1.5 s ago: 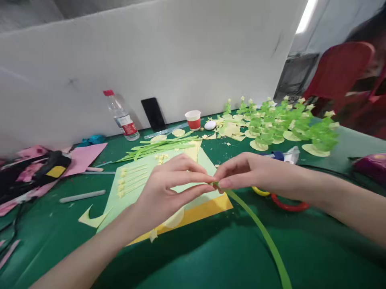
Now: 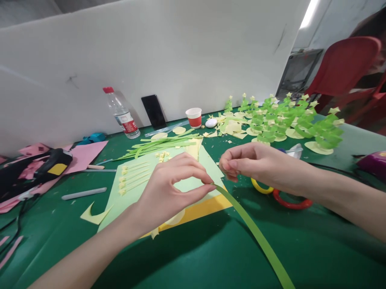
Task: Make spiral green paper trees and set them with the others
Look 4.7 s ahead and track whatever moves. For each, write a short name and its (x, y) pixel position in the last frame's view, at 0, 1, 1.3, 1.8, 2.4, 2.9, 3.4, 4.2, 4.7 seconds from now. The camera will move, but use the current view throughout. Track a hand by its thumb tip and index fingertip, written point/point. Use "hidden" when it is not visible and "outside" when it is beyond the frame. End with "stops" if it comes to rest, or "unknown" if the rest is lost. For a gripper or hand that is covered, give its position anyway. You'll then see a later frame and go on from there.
green paper strip: (253, 228) (253, 233) (259, 234) (257, 238) (255, 236) (250, 231) (253, 234) (255, 234) (199, 278)
left hand: (212, 185)/(213, 190) (219, 189)/(212, 196) (219, 191)/(219, 200) (228, 202)/(208, 207) (217, 193)/(220, 197) (217, 188)/(221, 191) (219, 194)/(208, 203) (223, 199)/(208, 206) outside/(189, 274)
right hand: (220, 170)/(234, 179) (208, 197)/(210, 199) (208, 199)/(209, 203) (207, 210)/(217, 211) (218, 211)/(209, 202) (209, 195)/(210, 197) (213, 208)/(208, 200) (207, 203)/(212, 206) (216, 192)/(224, 207)

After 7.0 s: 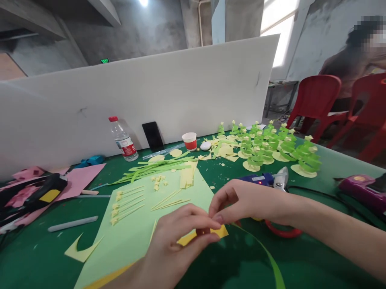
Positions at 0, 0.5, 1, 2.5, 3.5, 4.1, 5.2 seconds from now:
green paper strip: (264, 247) (249, 248) (237, 258) (251, 251) (245, 254) (245, 262) (249, 256)
left hand: (214, 239)/(221, 240) (220, 234)/(226, 240) (216, 234)/(212, 244) (210, 220)/(209, 226) (215, 228)/(200, 235) (216, 228)/(211, 236) (211, 221)/(217, 231)
right hand: (209, 225)/(211, 230) (210, 243)/(213, 246) (205, 246)/(208, 242) (196, 230)/(199, 232) (199, 236)/(204, 237) (204, 234)/(210, 240) (200, 221)/(204, 230)

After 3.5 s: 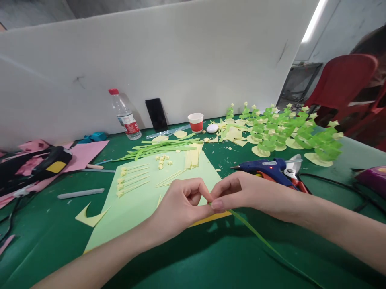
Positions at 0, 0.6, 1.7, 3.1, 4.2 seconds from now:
green paper strip: (257, 234) (256, 241) (262, 235) (245, 246) (244, 215)
left hand: (225, 206)/(208, 212) (225, 207)/(219, 214) (220, 200)/(226, 210) (226, 217)/(221, 224) (225, 212)/(229, 219)
right hand: (209, 213)/(212, 215) (213, 212)/(218, 217) (210, 199)/(212, 208) (215, 221)/(220, 226) (212, 213)/(215, 218)

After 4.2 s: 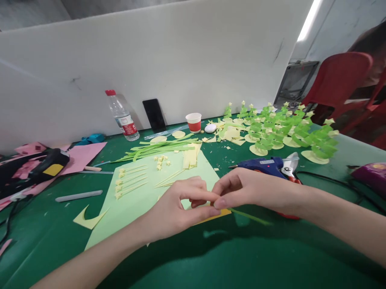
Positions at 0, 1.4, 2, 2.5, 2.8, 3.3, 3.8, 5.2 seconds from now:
green paper strip: (241, 214) (228, 222) (222, 203) (219, 211) (209, 207) (209, 209) (211, 202) (203, 192)
left hand: (222, 212)/(226, 218) (218, 212)/(220, 219) (221, 210)/(223, 212) (226, 214)/(207, 218) (223, 215)/(223, 220) (220, 215)/(210, 218) (220, 209)/(223, 215) (209, 192)/(203, 197)
right hand: (209, 213)/(213, 217) (208, 219)/(210, 217) (207, 203)/(213, 212) (203, 211)/(217, 221) (207, 217)/(211, 222) (215, 235)/(211, 221) (208, 216)/(210, 217) (206, 195)/(204, 195)

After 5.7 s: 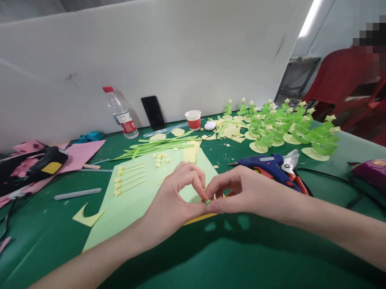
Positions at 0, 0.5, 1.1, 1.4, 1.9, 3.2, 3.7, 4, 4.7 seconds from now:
green paper strip: (207, 202) (214, 196) (227, 183) (226, 174) (218, 175) (205, 190) (201, 187) (197, 173) (201, 193)
left hand: (220, 201)/(200, 208) (214, 197)/(224, 204) (208, 184)/(209, 172) (201, 173)/(207, 176) (198, 179)/(212, 177) (200, 190)/(219, 185) (218, 186)/(228, 192) (202, 176)/(206, 171) (202, 191)/(211, 199)
right hand: (202, 213)/(206, 214) (217, 209)/(217, 207) (229, 160)/(235, 169) (231, 175)/(223, 173) (218, 178)/(213, 170) (214, 181)/(215, 190) (216, 184)/(210, 195) (216, 172)/(219, 183) (208, 205)/(239, 222)

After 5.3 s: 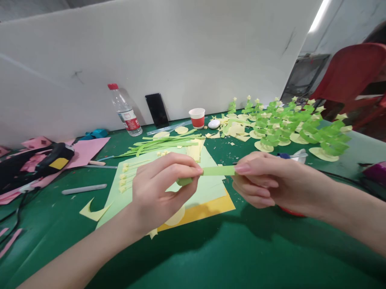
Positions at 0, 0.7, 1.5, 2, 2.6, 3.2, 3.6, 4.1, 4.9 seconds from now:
green paper strip: (208, 171) (200, 168) (219, 176) (207, 178) (227, 160) (221, 179) (232, 168) (295, 102) (223, 183)
left hand: (195, 173)/(205, 186) (196, 168)/(199, 168) (215, 183)/(209, 189) (218, 188)/(213, 198) (216, 188)/(216, 191) (224, 196)/(224, 207) (226, 201)/(228, 209) (222, 208)/(224, 218) (214, 175)/(218, 174)
right hand: (228, 175)/(278, 189) (242, 140)/(242, 133) (233, 172)/(240, 179) (214, 180)/(220, 177) (225, 163)/(238, 153) (225, 165)/(237, 156) (247, 123)/(262, 121) (317, 71)/(322, 82) (220, 182)/(227, 180)

